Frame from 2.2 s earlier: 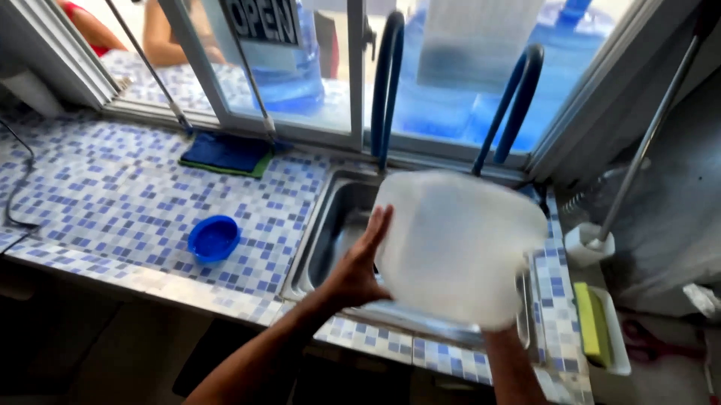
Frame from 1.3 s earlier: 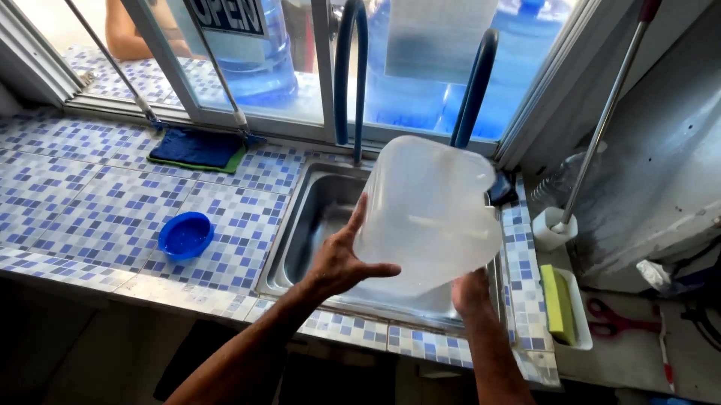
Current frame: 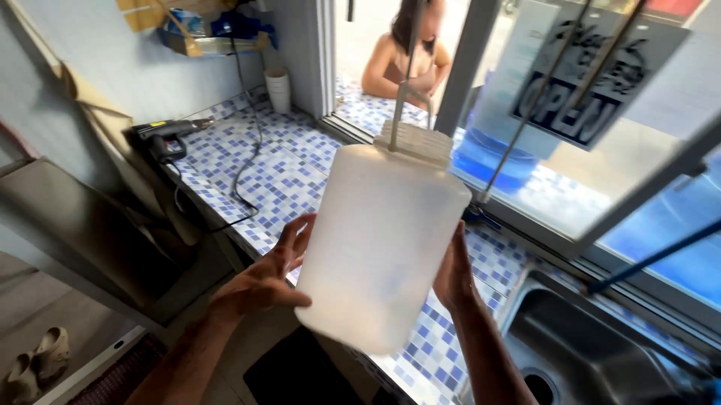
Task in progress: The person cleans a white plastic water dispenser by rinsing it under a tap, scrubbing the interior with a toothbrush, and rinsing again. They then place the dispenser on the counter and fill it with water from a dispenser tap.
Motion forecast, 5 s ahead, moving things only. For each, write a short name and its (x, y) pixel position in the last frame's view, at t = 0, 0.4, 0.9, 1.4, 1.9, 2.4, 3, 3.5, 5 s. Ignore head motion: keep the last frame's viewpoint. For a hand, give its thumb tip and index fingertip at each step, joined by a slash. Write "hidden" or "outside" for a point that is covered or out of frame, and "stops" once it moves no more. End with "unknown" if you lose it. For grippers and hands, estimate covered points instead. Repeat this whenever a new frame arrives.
white plastic water dispenser jug: (381, 242) (345, 168) (346, 162) (345, 160) (345, 158) (346, 154) stops
left hand: (307, 299)/(315, 213) (308, 199)/(295, 151) (322, 96)/(323, 92) (313, 96)/(310, 94) (335, 137)/(320, 107) (349, 141)/(315, 113) stops
right hand: (460, 227)/(432, 194) (356, 195)/(392, 161) (374, 179)/(393, 162) (416, 176)/(420, 185) (418, 179)/(413, 185) (414, 177)/(413, 180) (412, 166)/(410, 167) (411, 167)/(410, 167) (402, 179)/(399, 184)

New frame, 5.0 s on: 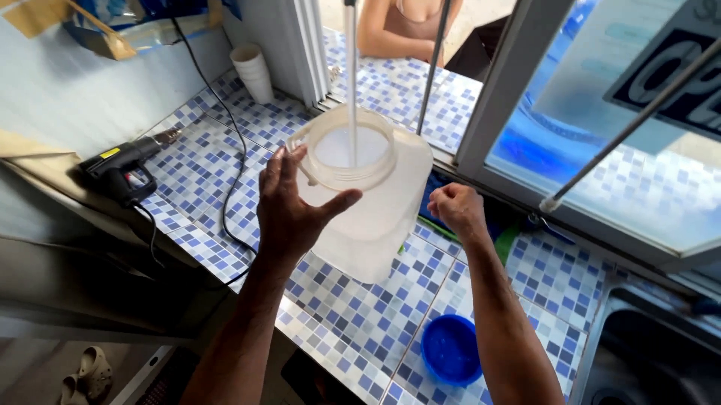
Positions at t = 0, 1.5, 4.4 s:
right hand: (433, 193)/(429, 198) (430, 246)/(425, 259) outside

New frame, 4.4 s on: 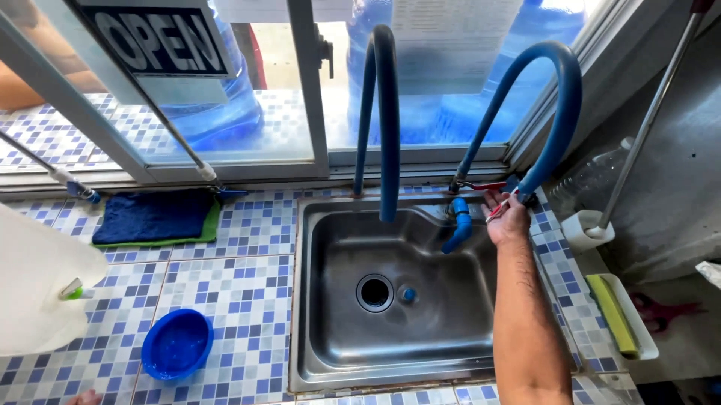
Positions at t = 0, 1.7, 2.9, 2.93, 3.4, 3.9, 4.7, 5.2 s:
red and white toothbrush: (500, 206) hidden (81, 313) (83, 313) (92, 298) (102, 283) (86, 305) (85, 308)

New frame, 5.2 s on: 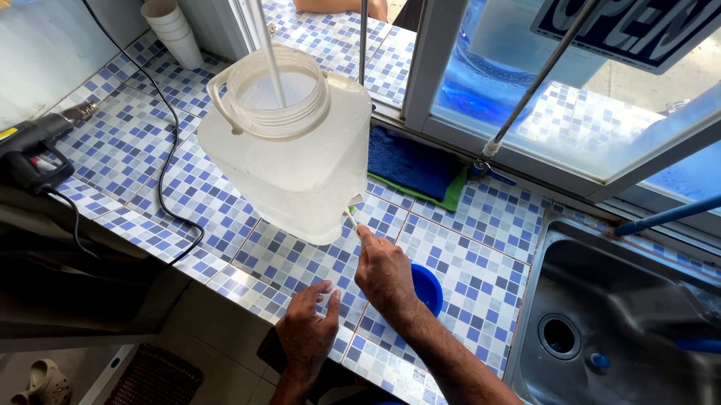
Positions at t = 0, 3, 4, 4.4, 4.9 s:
red and white toothbrush: (355, 222) (668, 392) (370, 205) (361, 221) (356, 223)
right hand: (364, 245)/(362, 222) outside (379, 238)/(379, 210) (366, 249)/(366, 222) (366, 251)/(363, 225)

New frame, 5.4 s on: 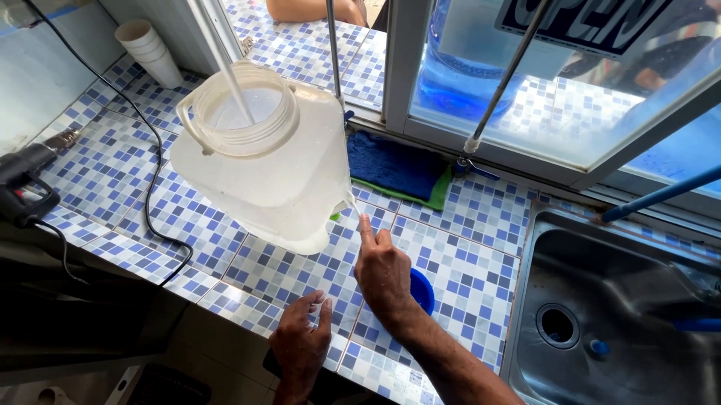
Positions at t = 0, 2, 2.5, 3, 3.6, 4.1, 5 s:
red and white toothbrush: (357, 210) outside hidden hidden hidden hidden hidden
right hand: (366, 242)/(363, 213) outside outside (598, 365)/(603, 384) (389, 292)/(395, 301) (352, 143)/(366, 133) (326, 109)/(326, 124)

